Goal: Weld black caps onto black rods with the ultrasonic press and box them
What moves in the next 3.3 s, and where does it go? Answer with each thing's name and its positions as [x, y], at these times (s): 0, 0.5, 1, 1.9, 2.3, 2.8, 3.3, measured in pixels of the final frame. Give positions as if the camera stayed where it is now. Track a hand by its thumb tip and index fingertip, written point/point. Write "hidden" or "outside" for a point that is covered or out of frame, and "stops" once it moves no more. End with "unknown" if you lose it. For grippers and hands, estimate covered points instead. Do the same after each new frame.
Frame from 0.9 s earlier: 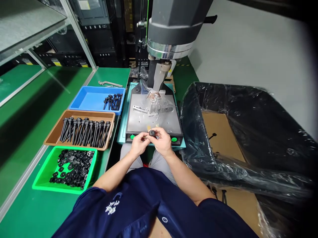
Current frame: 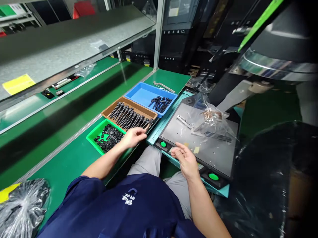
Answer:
black rod with cap: [146, 128] [121, 112] hidden hidden hidden hidden hidden
clear plastic film: [211, 124] [211, 124] [211, 124] [201, 109] [198, 104] [192, 117] [202, 122]
left hand: [146, 135]/[146, 133] [127, 119]/[126, 119] [155, 125]/[155, 123] unknown
right hand: [175, 149]/[175, 144] [185, 158]/[185, 152] [213, 155]/[214, 153] [207, 159]/[203, 158] [205, 151]/[201, 146] [166, 139]/[165, 135] [223, 149]/[231, 147]

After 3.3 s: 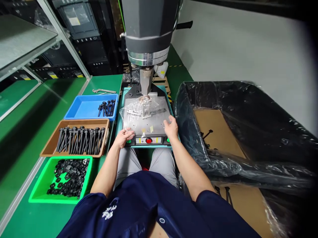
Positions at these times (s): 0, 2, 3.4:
clear plastic film: [140, 111] [136, 107] [139, 105]
left hand: [132, 132]/[130, 129] [125, 124]/[126, 126] [128, 119]/[129, 120]
right hand: [164, 121]/[167, 117] [163, 82]/[163, 82] [159, 79]/[158, 78]

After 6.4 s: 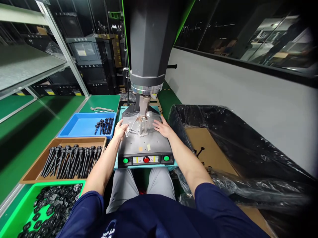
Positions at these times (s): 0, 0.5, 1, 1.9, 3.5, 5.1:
left hand: [129, 124]/[122, 120] [127, 123]/[123, 119] [130, 125]/[125, 117] [132, 128]/[124, 119] [73, 191]/[69, 183] [145, 169]/[143, 166]

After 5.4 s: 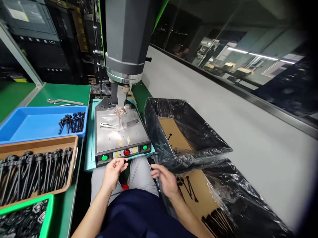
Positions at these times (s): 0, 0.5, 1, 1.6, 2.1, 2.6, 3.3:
black round cap: [125, 161] [120, 164] [125, 161] [124, 153] [123, 154] [132, 154] [141, 157]
black rod: [157, 180] [127, 180] [128, 170] [127, 160] [128, 161] [138, 169] [144, 172]
left hand: [124, 161]/[124, 162] [120, 164]/[118, 163] [122, 163]/[120, 164] [122, 153]/[118, 155] [124, 156]/[120, 155] [134, 156]/[133, 153] [115, 124]/[111, 122]
right hand: [161, 172]/[154, 169] [127, 181]/[124, 174] [129, 175]/[124, 169] [129, 165]/[124, 160] [129, 166]/[125, 159] [134, 153]/[129, 154] [143, 156]/[139, 154]

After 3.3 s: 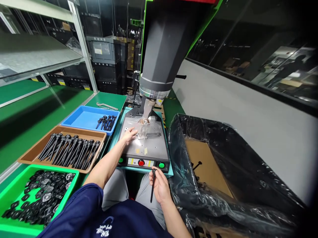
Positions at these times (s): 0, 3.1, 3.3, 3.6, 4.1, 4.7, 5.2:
black round cap: [154, 171] hidden [146, 121] stops
black rod: [153, 186] hidden [143, 129] stops

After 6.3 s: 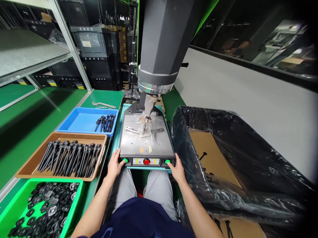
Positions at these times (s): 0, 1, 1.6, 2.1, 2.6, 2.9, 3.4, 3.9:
black round cap: [147, 119] hidden hidden [147, 119] [146, 119] [147, 119] [143, 146] [145, 159]
black rod: [145, 127] [145, 127] [145, 127] [144, 127] [144, 125] [145, 126] [142, 157] [145, 158]
right hand: [169, 162]/[174, 153] [169, 161]/[174, 153] [140, 158]/[138, 153] [146, 129]/[150, 121] [145, 118]/[145, 116] [146, 118]/[147, 118] [142, 142]/[144, 145] [141, 162]/[144, 153]

